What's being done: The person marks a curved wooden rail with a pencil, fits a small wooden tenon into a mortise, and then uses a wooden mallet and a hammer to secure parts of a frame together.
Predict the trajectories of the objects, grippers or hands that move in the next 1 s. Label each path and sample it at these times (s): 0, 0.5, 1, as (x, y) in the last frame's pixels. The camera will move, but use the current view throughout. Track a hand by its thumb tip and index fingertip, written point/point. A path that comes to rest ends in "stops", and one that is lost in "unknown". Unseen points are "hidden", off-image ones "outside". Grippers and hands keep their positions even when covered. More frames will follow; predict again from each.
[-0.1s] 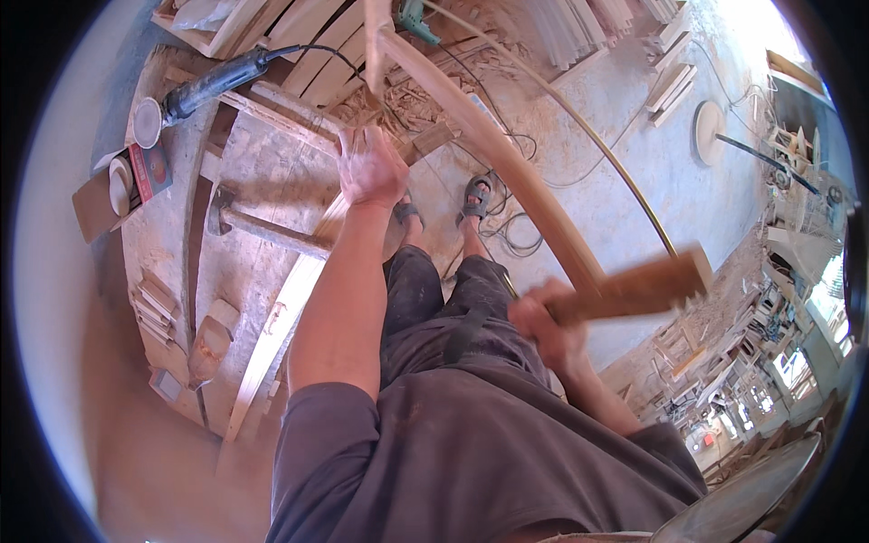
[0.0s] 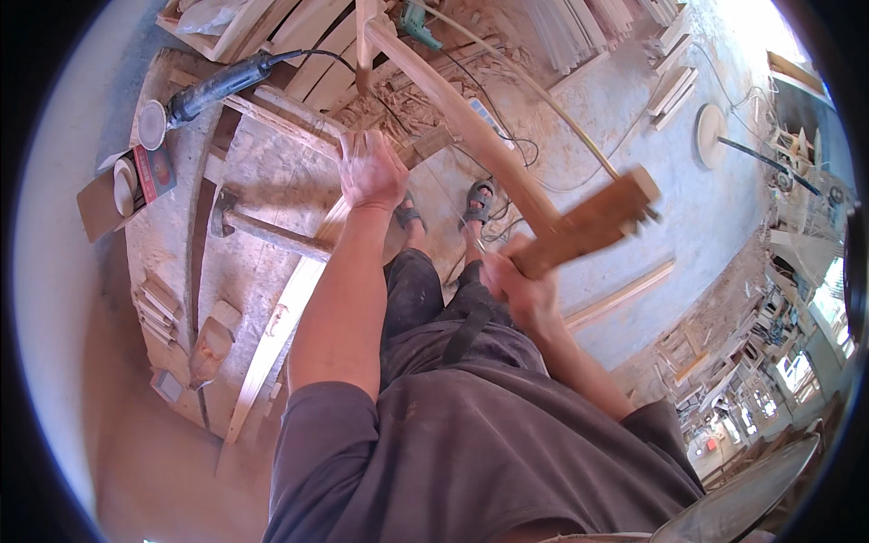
wooden frame saw: (475, 129) (462, 119) (515, 48)
right hand: (495, 267)/(502, 277) (477, 248)/(486, 260) (547, 201)/(559, 219)

